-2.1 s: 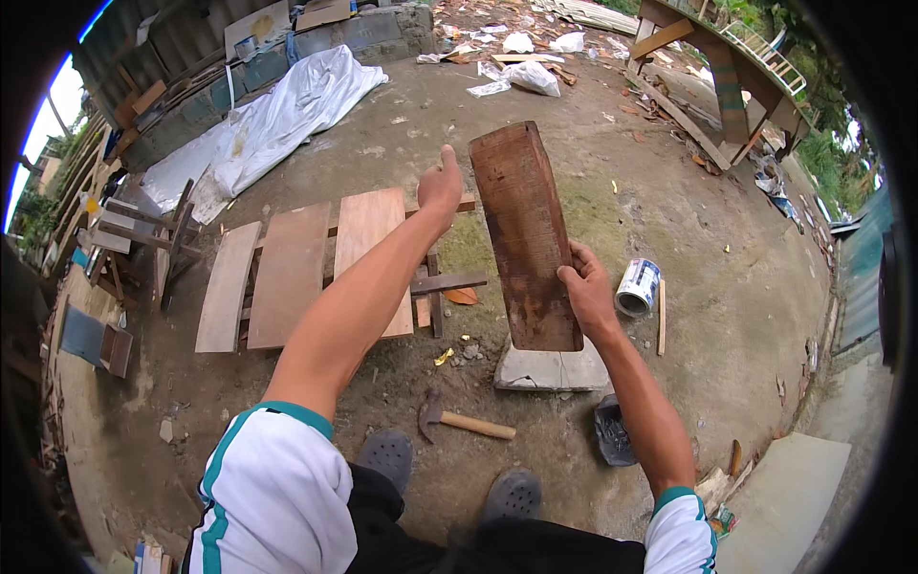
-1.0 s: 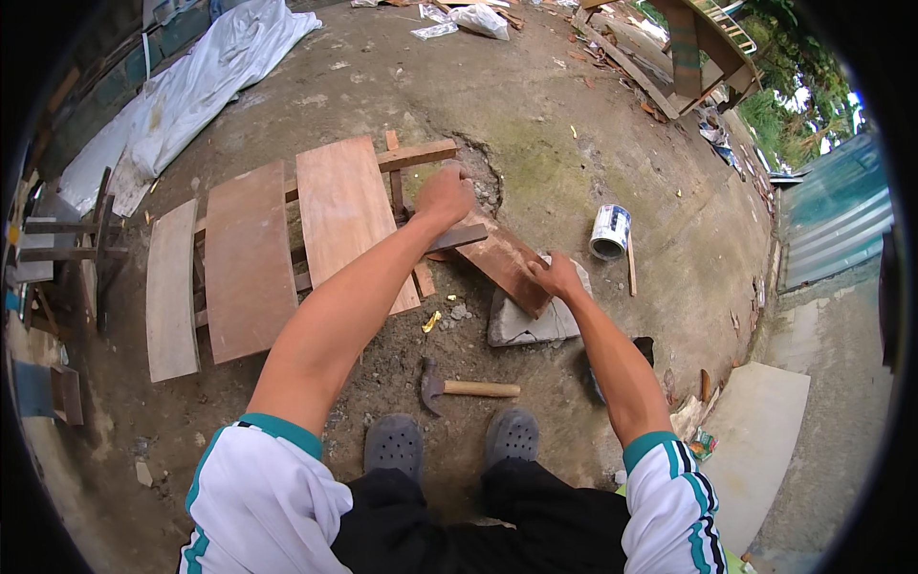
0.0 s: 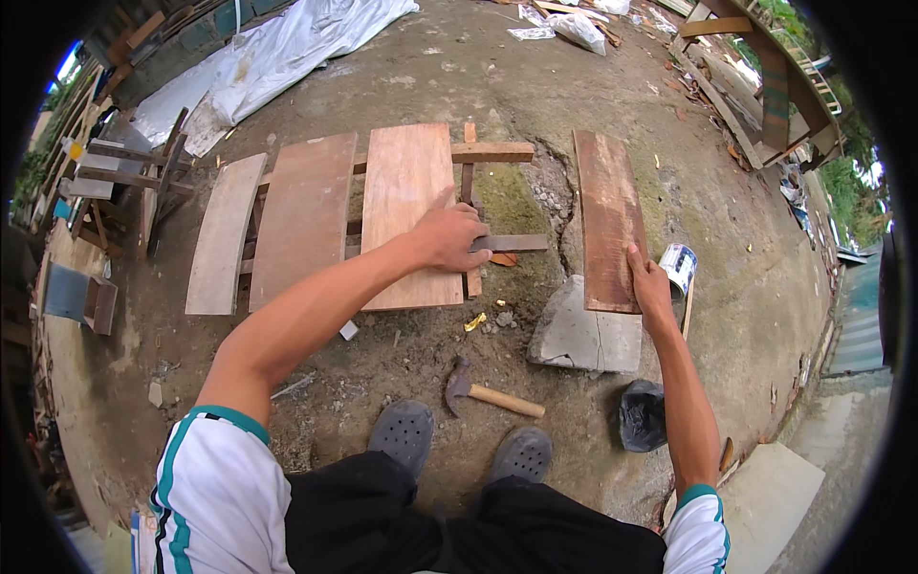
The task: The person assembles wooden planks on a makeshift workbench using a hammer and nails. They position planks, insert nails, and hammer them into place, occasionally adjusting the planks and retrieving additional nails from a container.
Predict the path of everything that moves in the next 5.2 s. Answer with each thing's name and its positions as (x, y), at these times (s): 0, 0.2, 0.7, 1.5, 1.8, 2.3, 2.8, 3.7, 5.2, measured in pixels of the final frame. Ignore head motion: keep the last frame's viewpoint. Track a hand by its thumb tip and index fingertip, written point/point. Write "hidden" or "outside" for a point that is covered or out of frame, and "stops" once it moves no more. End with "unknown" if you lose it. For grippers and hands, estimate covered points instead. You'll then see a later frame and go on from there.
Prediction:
dark reddish-brown wooden plank: (611, 220) (566, 208) (507, 211) stops
left hand: (487, 259)/(477, 239) (484, 249)/(482, 212) (462, 243)/(460, 195) (484, 232)/(456, 190) (488, 237)/(459, 190) (490, 238)/(460, 191) (493, 235)/(464, 189) (454, 260)/(448, 201) (478, 313)/(471, 222)
right hand: (627, 246)/(624, 271) (591, 236)/(589, 256) (530, 232)/(534, 251) (522, 235)/(534, 270) (530, 241)/(533, 269) (532, 245)/(532, 267) (540, 260)/(538, 264) (557, 238)/(562, 236) (527, 264)/(546, 232)

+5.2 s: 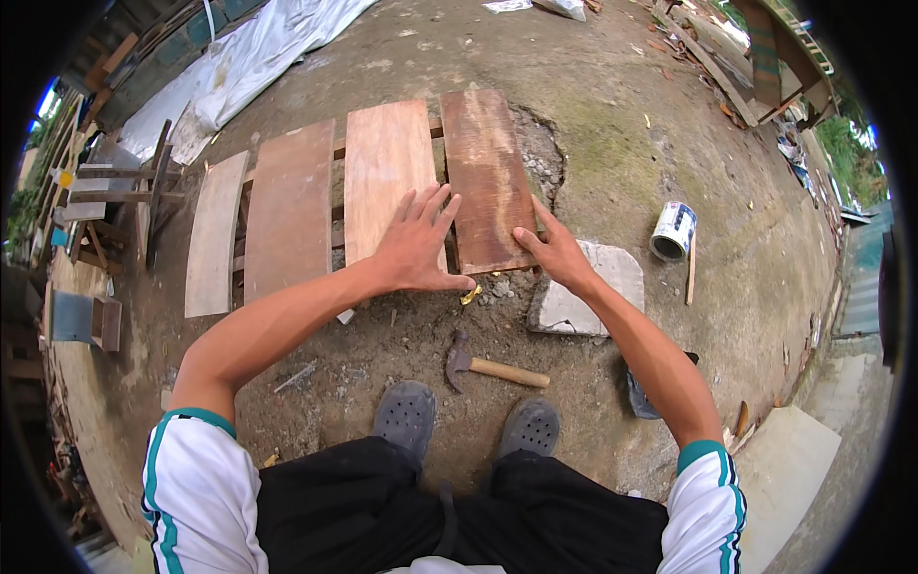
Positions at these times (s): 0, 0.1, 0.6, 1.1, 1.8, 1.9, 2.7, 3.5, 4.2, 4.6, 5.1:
left hand: (469, 285)/(453, 194) (469, 285)/(453, 194) (466, 282)/(453, 195) (462, 245)/(451, 197) (503, 167)/(476, 130) (503, 168)/(477, 130) unknown
right hand: (515, 231)/(533, 197) (515, 230)/(533, 196) (511, 230)/(533, 199) (510, 232)/(534, 201) (506, 249)/(528, 213) (506, 250)/(527, 214) (506, 262)/(526, 222) (502, 258)/(525, 220) (507, 237)/(537, 195) (498, 240)/(511, 197) (496, 220)/(542, 214)

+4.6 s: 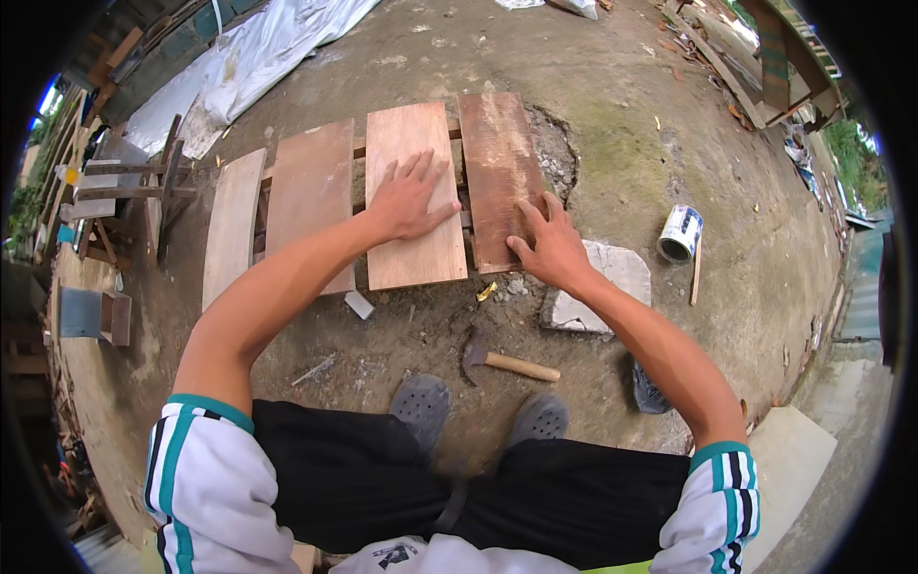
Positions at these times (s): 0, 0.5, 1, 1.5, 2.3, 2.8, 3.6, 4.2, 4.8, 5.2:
dark reddish-brown wooden plank: (503, 181) (508, 182) (591, 179) (577, 230) stops
left hand: (454, 205)/(439, 159) (453, 206)/(433, 161) (446, 201)/(429, 160) (469, 200)/(481, 157) (559, 331)/(581, 306) (558, 329)/(579, 303) (560, 333)/(581, 310) (554, 333)/(575, 310) (520, 324)/(540, 304) (419, 218)/(421, 202)
right hand: (514, 240)/(527, 199) (513, 221)/(555, 215) (610, 200)/(610, 232) (596, 257)/(589, 275) (649, 377)/(647, 372) (642, 374)/(643, 373) (645, 377)/(645, 375) (643, 371)/(643, 369) (653, 371)/(659, 367) (613, 342)/(615, 342)

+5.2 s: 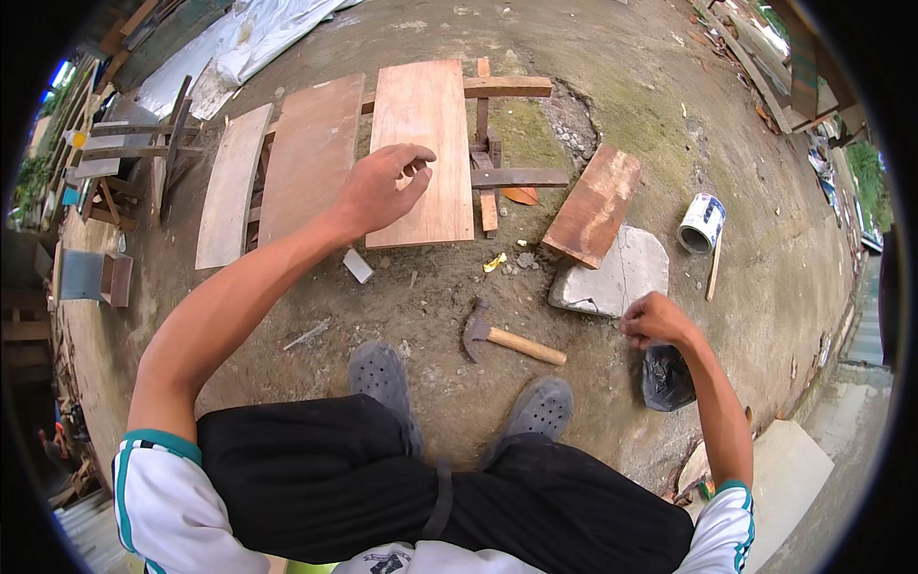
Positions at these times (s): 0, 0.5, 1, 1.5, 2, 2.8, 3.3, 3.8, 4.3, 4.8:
claw hammer with wooden handle: (509, 340) (509, 340) (509, 340) (509, 340) (509, 340) (509, 340) (509, 340) (512, 340) (537, 322) (523, 184)
small metal nail: hidden (490, 186) (512, 206) (508, 208) (480, 168) (468, 163) stops
left hand: (429, 174)/(432, 158) (442, 171)/(450, 145) (426, 259)/(447, 204) unknown
right hand: (627, 329)/(629, 330) (502, 187)/(496, 182) (518, 209)/(517, 206) (514, 213)/(512, 211) (490, 173)/(488, 166) (490, 176)/(471, 163) (507, 234)/(499, 229) (514, 354)/(518, 334) (525, 331)/(532, 306) (496, 172)/(514, 184)

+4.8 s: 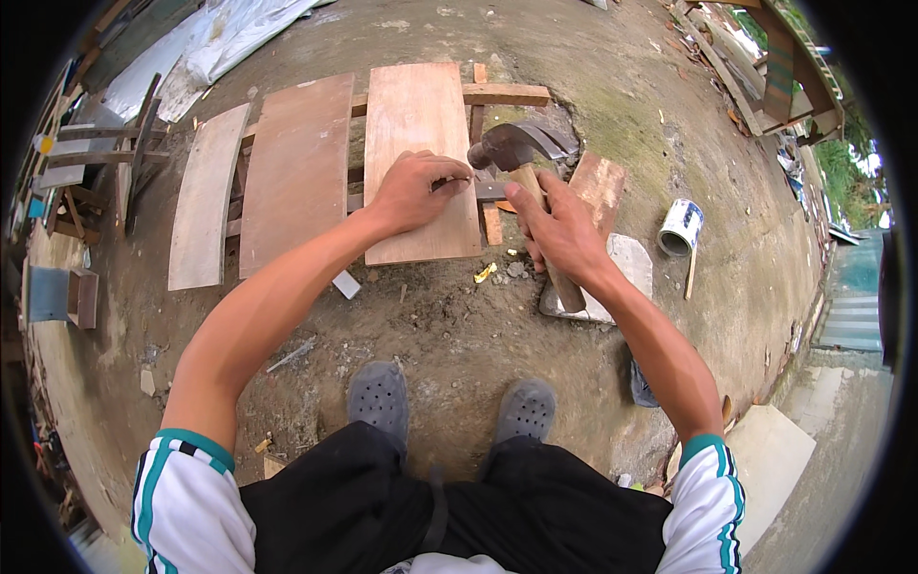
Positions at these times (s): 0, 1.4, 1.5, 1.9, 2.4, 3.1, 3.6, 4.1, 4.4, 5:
claw hammer with wooden handle: (536, 201) (532, 209) (529, 205) (524, 210) (525, 206) (530, 222) (524, 234) (519, 223) (516, 224) (527, 233)
left hand: (462, 186)/(466, 177) (461, 191)/(470, 182) (460, 192)/(467, 183) (463, 193)/(469, 185) (451, 179)/(458, 166) (441, 169)/(447, 157) stops
right hand: (508, 187)/(518, 197) (504, 196)/(517, 202) (502, 195)/(517, 199) (499, 202)/(517, 206) (499, 194)/(517, 205) (513, 208)/(522, 215) (514, 218)/(515, 239) (513, 207)/(507, 223) (506, 210)/(507, 224) (523, 247)/(515, 209)

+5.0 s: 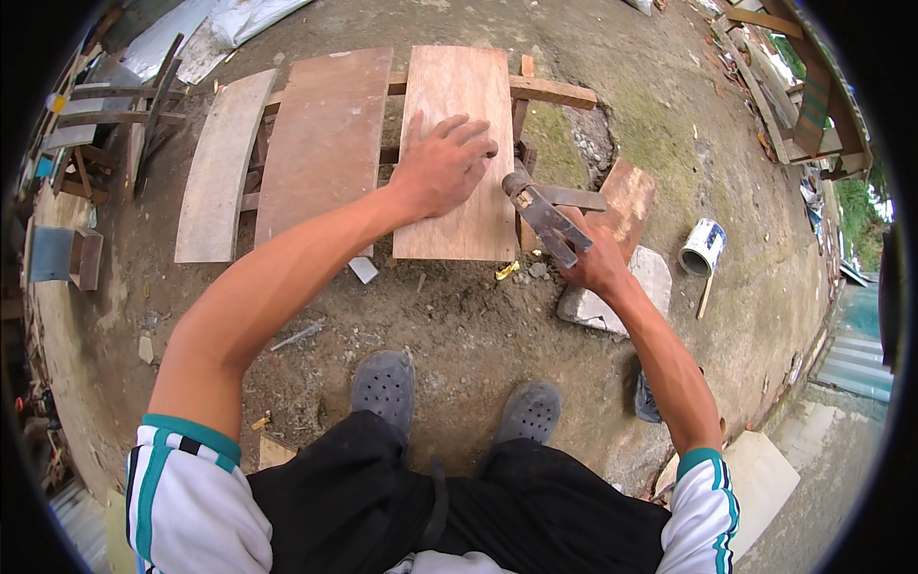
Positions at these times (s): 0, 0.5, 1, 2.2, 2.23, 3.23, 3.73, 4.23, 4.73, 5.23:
claw hammer with wooden handle: (564, 240) (573, 216) (587, 197) (572, 203) (577, 200) (573, 211) (554, 220) (567, 201) (557, 209) (562, 200)
right hand: (553, 251)/(551, 211) (559, 200)/(552, 211) (565, 181)/(568, 197) (546, 193)/(561, 192) (548, 190)/(561, 191) (556, 190)/(566, 193) (532, 213)/(553, 211) (547, 193)/(566, 195) (528, 207)/(552, 204) (538, 193)/(561, 200)

